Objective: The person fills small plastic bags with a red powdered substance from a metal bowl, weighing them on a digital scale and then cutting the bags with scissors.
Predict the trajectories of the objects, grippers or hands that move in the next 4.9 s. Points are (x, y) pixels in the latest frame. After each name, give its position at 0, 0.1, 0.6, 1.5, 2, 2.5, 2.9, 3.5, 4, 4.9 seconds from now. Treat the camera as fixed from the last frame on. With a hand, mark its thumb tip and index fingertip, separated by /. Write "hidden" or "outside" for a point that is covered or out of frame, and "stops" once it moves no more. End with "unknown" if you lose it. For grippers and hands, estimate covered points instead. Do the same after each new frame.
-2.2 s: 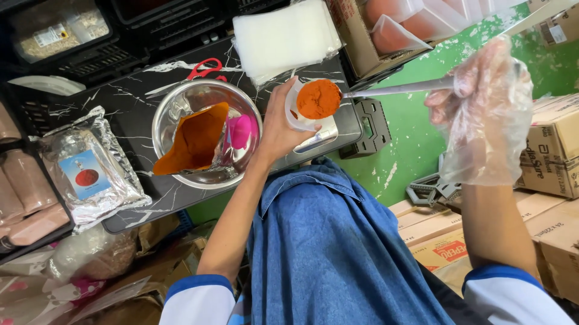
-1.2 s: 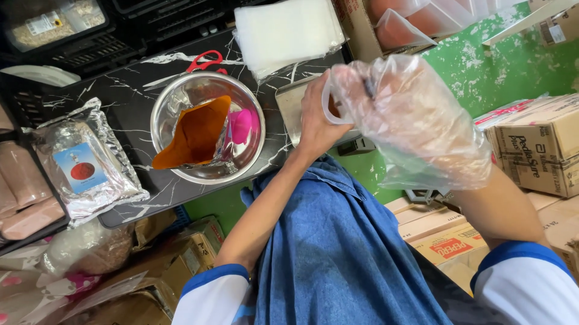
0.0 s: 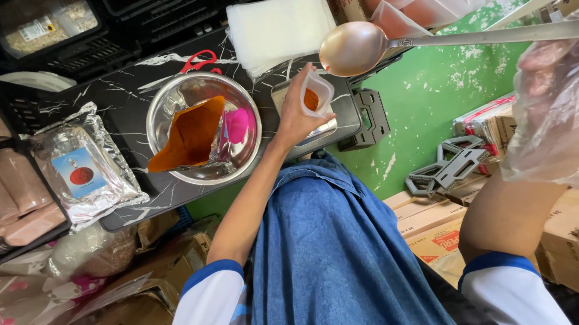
long metal spoon: (434, 41) (433, 41) (425, 49) (451, 18) (458, 21) (288, 82) (204, 130) (196, 125) (220, 130) (198, 139)
small clear plastic bag of red powder: (315, 97) (314, 96) (308, 94) (308, 94) (325, 87) (103, 203) (115, 172) (114, 165) (118, 152) (104, 150)
left hand: (334, 114)/(308, 63) (335, 121)/(304, 63) (285, 153)/(264, 125) (340, 134)/(287, 68) (346, 105)/(318, 61) (150, 201)/(106, 170) (164, 166)/(100, 156) (162, 163)/(103, 154) (165, 164)/(101, 145) (154, 155)/(166, 129)
right hand: (571, 55)/(564, 40) (569, 57)/(556, 42) (536, 56)/(548, 45) outside (565, 47)/outside (374, 73)/(427, 8) (234, 108)/(244, 143) (204, 116)/(220, 142) (199, 119)/(215, 139) (206, 126)/(221, 148)

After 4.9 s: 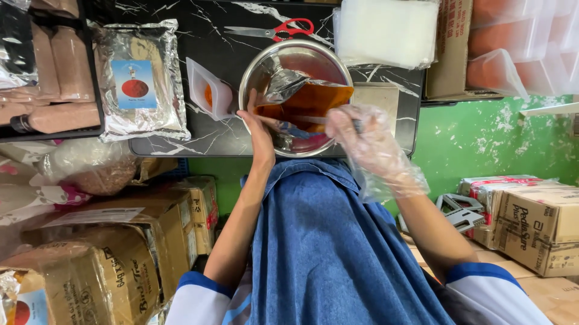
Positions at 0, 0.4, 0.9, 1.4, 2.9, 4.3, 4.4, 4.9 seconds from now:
long metal spoon: (315, 120) (318, 126) (331, 122) (344, 118) (344, 97) hidden hidden hidden
small clear plastic bag of red powder: (211, 92) (211, 92) (211, 92) (211, 92) (264, 103) hidden hidden hidden
left hand: (242, 112)/(252, 90) (257, 119)/(264, 76) (231, 151)/(221, 90) (236, 135)/(171, 64) (284, 130)/(268, 69) (266, 112)/(232, 58) (261, 112)/(225, 56) (248, 96)/(199, 30)
right hand: (332, 112)/(331, 137) (361, 122)/(348, 155) (396, 108)/(376, 137) (426, 98)/(406, 132) (469, 58)/(442, 85) (154, 55)/(212, 109) (157, 43)/(211, 96) (111, 12)/(133, 50)

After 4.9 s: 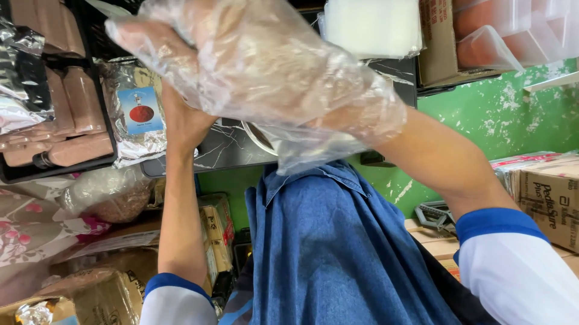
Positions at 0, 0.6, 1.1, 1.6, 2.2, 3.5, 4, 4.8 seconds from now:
long metal spoon: hidden (392, 92) (323, 99) (309, 103) stops
small clear plastic bag of red powder: hidden (196, 86) (200, 82) (485, 123) (437, 93) (427, 94) (341, 150) (203, 158)
left hand: (240, 98)/(187, 44) (224, 94)/(179, 48) (230, 93)/(183, 35) (457, 173)/(478, 85) (430, 135)/(424, 61) (425, 120)/(419, 71) (358, 171)/(338, 124) (236, 158)/(192, 131)
right hand: (105, 32)/(128, 65) (491, 124)/(501, 112) (352, 80)/(342, 99) (476, 102)/(450, 105) (488, 116)/(469, 121) (493, 114)/(489, 113) (363, 120)/(371, 72) (312, 130)/(321, 82)

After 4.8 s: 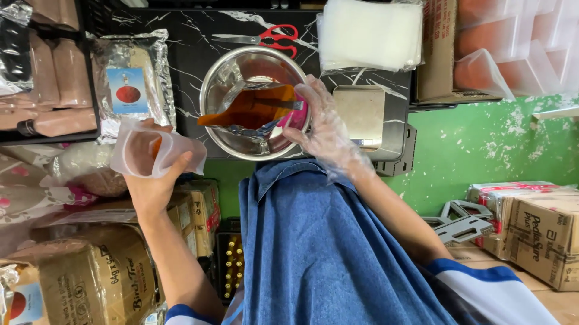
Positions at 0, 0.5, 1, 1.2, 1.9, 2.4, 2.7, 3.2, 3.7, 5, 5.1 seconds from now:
long metal spoon: (280, 103) (266, 106) (249, 110) (273, 113) (253, 112) (286, 115) (294, 111) (293, 116) (310, 101) (227, 138) (292, 120)
small clear plastic bag of red powder: (157, 151) (151, 140) (163, 134) (165, 132) (174, 134) (178, 133) (186, 132) (195, 129) (187, 137) (190, 130) (186, 130)
left hand: (194, 154)/(152, 121) (187, 142)/(140, 111) (195, 144)/(154, 108) (198, 142)/(151, 103) (206, 142)/(162, 105) (211, 143)/(161, 103) (214, 143)/(169, 105) (221, 140)/(175, 101) (215, 148)/(170, 108) (218, 141)/(169, 103) (214, 143)/(166, 104)
right hand: (279, 135)/(294, 87) (237, 128)/(237, 117) (246, 105)/(243, 110) (309, 95)/(299, 102) (254, 108)/(248, 104) (337, 105)/(323, 114) (361, 101)/(343, 112) (371, 101)/(355, 120) (400, 90)/(379, 112) (300, 176)/(280, 153) (391, 124)/(373, 128)

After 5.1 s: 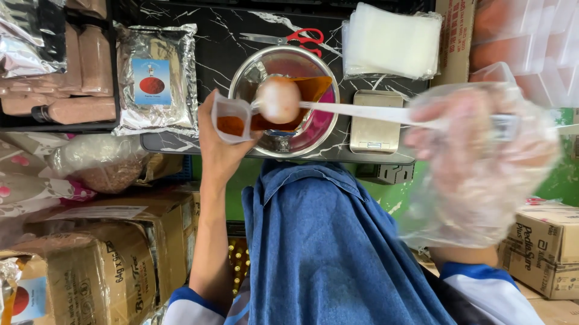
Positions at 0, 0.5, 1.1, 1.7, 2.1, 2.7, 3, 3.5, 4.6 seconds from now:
long metal spoon: (357, 110) (305, 108) (352, 98) stops
small clear plastic bag of red powder: (233, 120) (222, 163) (427, 124) (422, 117) (422, 117) (422, 117) (418, 120) (421, 119) (223, 107)
left hand: (261, 134)/(216, 93) (260, 191)/(232, 126) (439, 146)/(441, 100) (398, 149)/(379, 85) (400, 145)/(372, 87) (412, 153)/(407, 88) (422, 150)/(415, 92) (420, 140)/(414, 105) (252, 115)/(220, 106)
right hand: (476, 112)/(457, 115) (328, 91)/(320, 100) (448, 120)/(423, 130) (505, 125)/(479, 117) (497, 121)/(479, 116) (498, 136)/(478, 130) (495, 138)/(481, 132) (486, 134)/(478, 127) (305, 39)/(298, 33)

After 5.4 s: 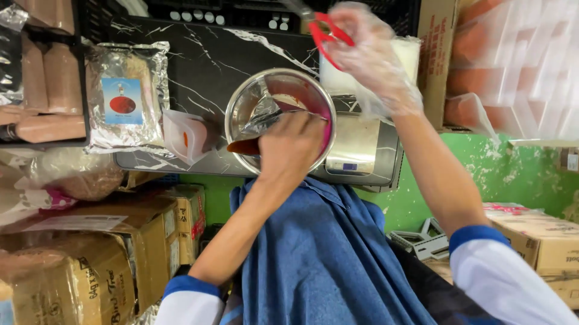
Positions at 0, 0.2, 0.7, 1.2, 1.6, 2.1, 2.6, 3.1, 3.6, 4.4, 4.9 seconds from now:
long metal spoon: (277, 129) (264, 128) (258, 153) (256, 159) (264, 150) (201, 104) (288, 109) (325, 111) (335, 136) stops
open foil pouch of red powder: (267, 126) (267, 126) (267, 126) (267, 126) (267, 126) (267, 126) (267, 126) (267, 126) (282, 134) (253, 107) (259, 108)
red-handled scissors: (312, 20) (379, 71) (374, 94) (377, 102) (380, 105) (385, 108) (406, 126) (401, 148) (408, 198) (314, 207) (300, 187)
left hand: (312, 122)/(313, 130) (262, 133)/(261, 125) (245, 158)/(246, 157) (248, 161)/(248, 161) (254, 163)/(253, 163) (118, 93)/(121, 83) (327, 86)/(323, 83) (352, 138)/(365, 132) (316, 164)/(284, 172) (254, 142)/(253, 155) (263, 150)/(264, 163)
right hand: (334, 47)/(327, 23) (386, 94)/(381, 72) (373, 113)/(378, 96) (375, 122)/(381, 105) (378, 126)/(383, 110) (385, 126)/(385, 111) (404, 144)/(403, 131) (401, 161)/(393, 149) (438, 226)/(408, 210) (346, 201)/(294, 212) (322, 177)/(290, 192)

